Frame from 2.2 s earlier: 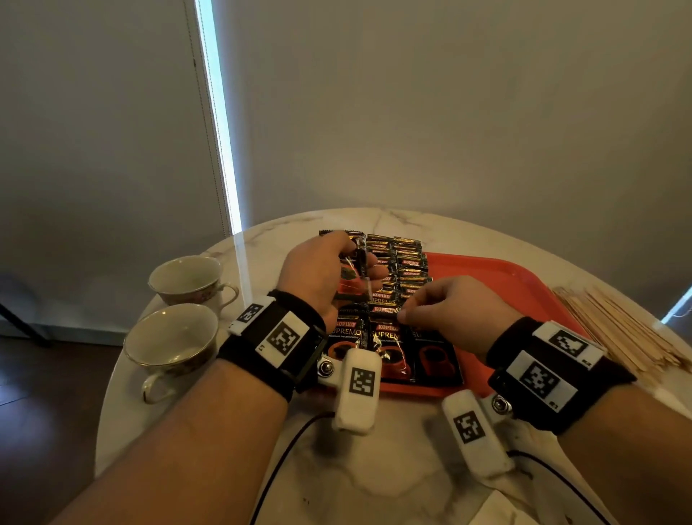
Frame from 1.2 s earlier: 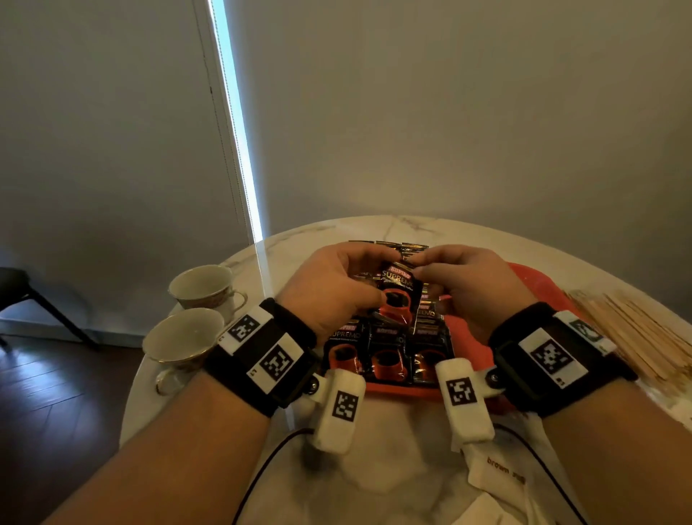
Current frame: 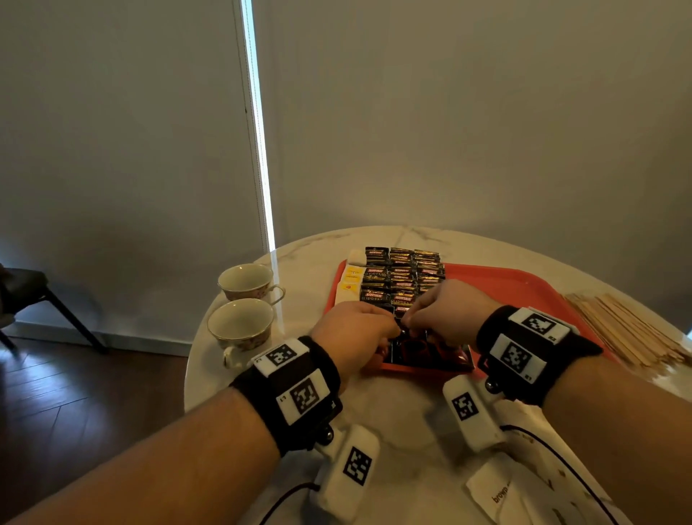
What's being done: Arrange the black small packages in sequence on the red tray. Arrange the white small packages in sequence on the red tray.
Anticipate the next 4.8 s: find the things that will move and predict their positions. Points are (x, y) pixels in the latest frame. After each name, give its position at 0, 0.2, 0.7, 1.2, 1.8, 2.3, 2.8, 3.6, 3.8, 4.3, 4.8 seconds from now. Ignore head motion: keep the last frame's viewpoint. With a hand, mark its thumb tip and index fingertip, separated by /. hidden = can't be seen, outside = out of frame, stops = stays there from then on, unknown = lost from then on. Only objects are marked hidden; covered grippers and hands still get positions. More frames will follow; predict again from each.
black coffee sachet: (394, 331) (387, 350) stops
pile of white sugar packets: (535, 482) (535, 482) (535, 482) (535, 482) (535, 482) (535, 482) (583, 476) (499, 452) (454, 448) (444, 468) (456, 502)
left hand: (393, 329)/(398, 320) (396, 330)/(401, 321) (420, 334)/(424, 329) (404, 319)/(406, 310) (388, 317)/(393, 308) (416, 331)/(424, 326) outside/(597, 420) (493, 521)/(507, 439) (426, 498)/(452, 427) (443, 500)/(455, 383) (475, 418)/(433, 374)
right hand: (406, 320)/(405, 330) (436, 298)/(430, 299) (474, 296)/(467, 307) (472, 261)/(457, 281) (461, 230)/(451, 254) (461, 243)/(461, 259) (625, 398)/(620, 371) (632, 514)/(553, 404) (545, 503)/(488, 403) (498, 458)/(455, 395) (504, 389)/(483, 361)

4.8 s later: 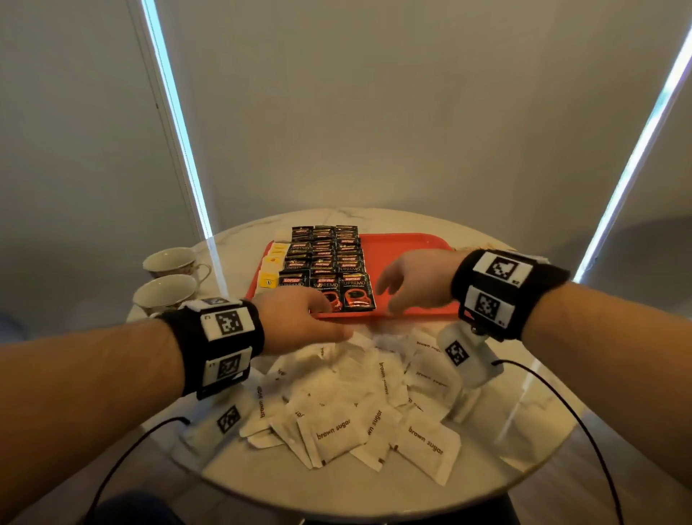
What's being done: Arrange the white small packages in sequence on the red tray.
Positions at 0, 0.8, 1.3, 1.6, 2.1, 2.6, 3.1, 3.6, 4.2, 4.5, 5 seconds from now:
handful of white sugar packets: hidden hidden (412, 342) (400, 304) (342, 253) (335, 236) (321, 237) (308, 238) (311, 236) stops
white brown-sugar packet: hidden hidden hidden hidden hidden hidden hidden (345, 236) (349, 228) (344, 230) (346, 255)
left hand: (358, 332)/(336, 312) (300, 367)/(300, 339) (308, 394)/(314, 344) (329, 306)/(318, 288) (354, 243)/(362, 244) (333, 230)/(341, 218) (328, 231)/(333, 230) (314, 224)/(318, 224) (321, 238)/(323, 225) (339, 228)/(333, 226) (337, 239)/(332, 232)
right hand: (383, 311)/(373, 296) (414, 394)/(429, 353) (422, 365)/(406, 349) (403, 316)/(390, 298) (336, 265)/(328, 248) (346, 231)/(335, 222) (340, 230)/(345, 236) (351, 237)/(343, 225) (351, 226)/(352, 222) (346, 231)/(346, 227) (345, 236)/(351, 238)

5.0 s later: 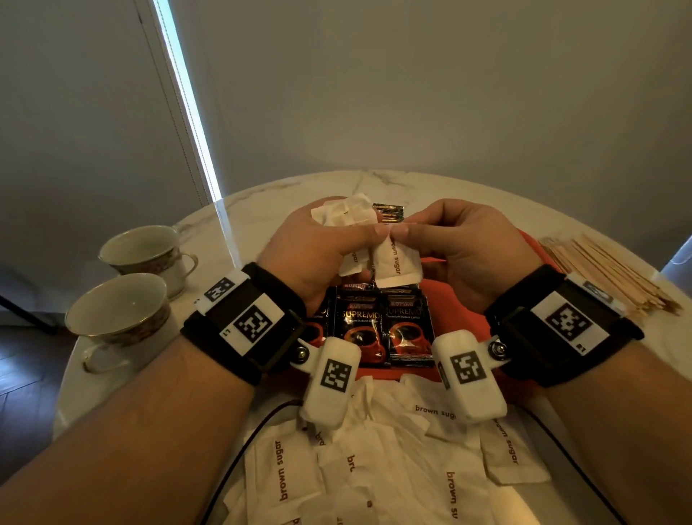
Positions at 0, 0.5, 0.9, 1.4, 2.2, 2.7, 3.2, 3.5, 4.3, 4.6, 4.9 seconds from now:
handful of white sugar packets: (346, 223) (325, 211) (320, 212) (317, 212) (337, 222) (345, 221) (341, 220) (340, 222) (327, 219) (329, 217) (324, 214)
white brown-sugar packet: (396, 258) (380, 217) (432, 196) (423, 219) (419, 221) hidden hidden hidden hidden hidden (419, 214)
white brown-sugar packet: hidden hidden hidden hidden hidden (367, 208) (368, 216) (384, 226) (370, 208) (393, 197) (446, 206)
left hand: (383, 231)/(375, 217) (356, 213)/(346, 200) (345, 204)/(333, 195) (345, 206)/(334, 197) (351, 215)/(352, 204) (360, 195)/(360, 201) (377, 224)/(364, 203) (387, 233)/(373, 212) (349, 198)/(344, 197) (347, 204)/(340, 200) (339, 202)/(329, 200)
right hand: (399, 231)/(406, 230) (405, 219)/(411, 221) (439, 214)/(445, 202) (437, 220)/(440, 217) (422, 208)/(415, 211) (374, 219)/(385, 222) (383, 207)/(381, 218) (376, 216)/(375, 220) (375, 225)/(376, 222) (405, 203)/(414, 200) (456, 224)/(459, 217)

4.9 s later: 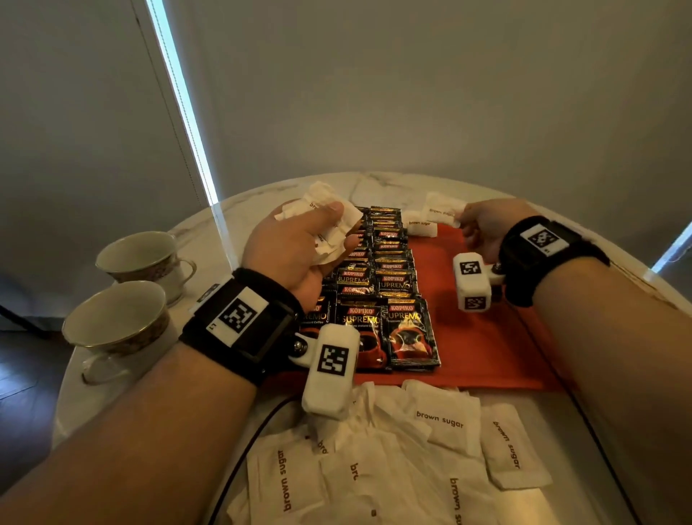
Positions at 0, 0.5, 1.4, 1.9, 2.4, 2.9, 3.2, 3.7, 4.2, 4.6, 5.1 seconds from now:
handful of white sugar packets: (323, 219) (319, 219) (341, 231) (350, 235) (359, 255) (354, 256) (353, 256) (338, 243) (336, 242) (337, 244) (339, 228)
white brown-sugar packet: (444, 209) (423, 230) (421, 227) hidden hidden hidden hidden hidden (419, 221) stops
white brown-sugar packet: hidden hidden hidden (380, 213) (403, 249) (390, 222) (396, 207) (429, 228) (425, 235) (418, 235) hidden
left hand: (339, 207)/(328, 205) (335, 206)/(324, 203) (344, 220)/(341, 211) (375, 222)/(360, 219) (401, 253)/(385, 228) (365, 210)/(366, 216) (366, 220)/(366, 222) (340, 201)/(339, 215) (338, 200)/(335, 211) (339, 214)/(341, 216) (355, 230)/(344, 194)
right hand: (455, 226)/(457, 220) (436, 235)/(440, 237) (428, 223)/(418, 220) (388, 234)/(399, 235) (406, 210)/(399, 215) (387, 234)/(386, 229) (413, 213)/(414, 208) (444, 236)/(445, 233) (435, 234)/(439, 238) (421, 234)/(416, 238) (354, 253)/(364, 254)

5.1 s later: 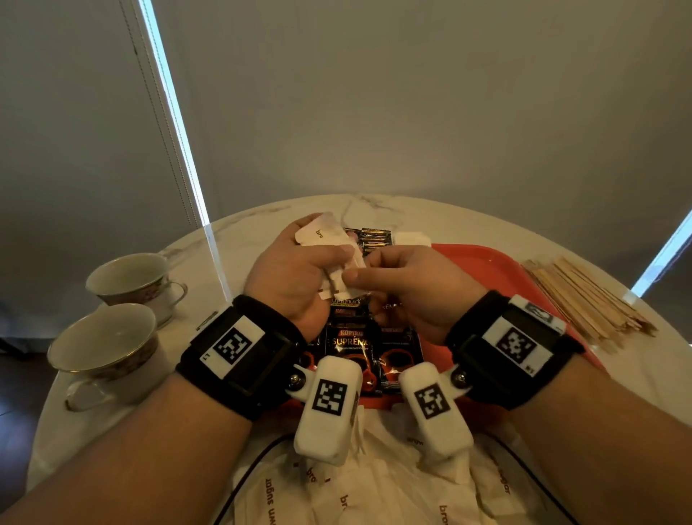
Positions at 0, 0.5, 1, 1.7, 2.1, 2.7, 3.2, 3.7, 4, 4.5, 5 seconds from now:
handful of white sugar packets: (330, 251) (334, 256) (343, 256) (323, 255) (319, 252) (315, 248) (328, 254) (335, 262) (334, 262) (331, 268) (332, 270)
white brown-sugar packet: (346, 273) (380, 242) (392, 279) (373, 242) (422, 226) (415, 256) (409, 258) hidden hidden hidden hidden
white brown-sugar packet: hidden hidden hidden hidden hidden hidden hidden (357, 266) (372, 254) (369, 247) (388, 242)
left hand: (345, 254)/(335, 219) (348, 259)/(349, 233) (378, 267)/(362, 246) (354, 250)/(337, 233) (339, 240)/(328, 232) (332, 240)/(325, 230) (328, 258)/(328, 237) (368, 253)/(351, 240) (372, 266)/(363, 239) (361, 252)/(350, 241) (335, 229)/(338, 239)
right hand: (345, 277)/(354, 277) (389, 239)/(398, 244) (379, 247)/(378, 254) (389, 242)/(394, 247) (436, 236)/(440, 228) (428, 260)/(429, 262) (416, 255)/(411, 258) (365, 271)/(379, 267) (384, 249)/(392, 245) (375, 258)/(378, 252) (402, 250)/(407, 249)

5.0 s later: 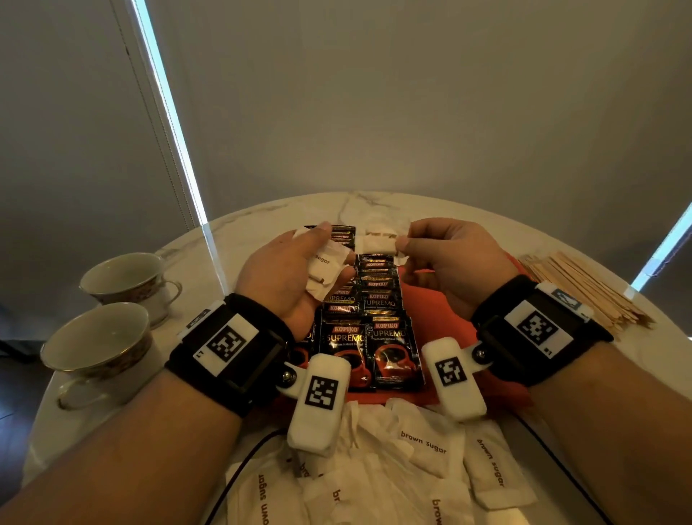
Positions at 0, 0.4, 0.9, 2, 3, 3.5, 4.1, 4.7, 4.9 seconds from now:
handful of white sugar packets: (325, 266) (312, 253) (313, 252) (339, 285) (332, 275) (328, 274) (330, 277) (330, 249) (319, 237)
white brown-sugar packet: (382, 238) (417, 252) (411, 257) hidden (414, 265) hidden hidden hidden hidden
white brown-sugar packet: hidden hidden hidden (373, 248) (429, 239) (412, 262) (405, 263) hidden hidden
white brown-sugar packet: hidden hidden hidden hidden hidden hidden hidden (350, 272) (369, 244)
left hand: (328, 226)/(331, 235) (312, 257)/(309, 230) (311, 257)/(309, 227) (356, 249)/(353, 243) (348, 261)/(351, 236) (341, 260)/(342, 234) (328, 272)/(337, 238) (344, 261)/(337, 223) (351, 251)/(339, 224)
right hand: (396, 246)/(400, 244) (433, 261)/(433, 259) (424, 264)/(431, 263) (391, 244)/(394, 248) (445, 256)/(449, 236) (427, 267)/(421, 258) (413, 266)/(407, 270) (356, 266)/(355, 275) (369, 259)/(376, 256)

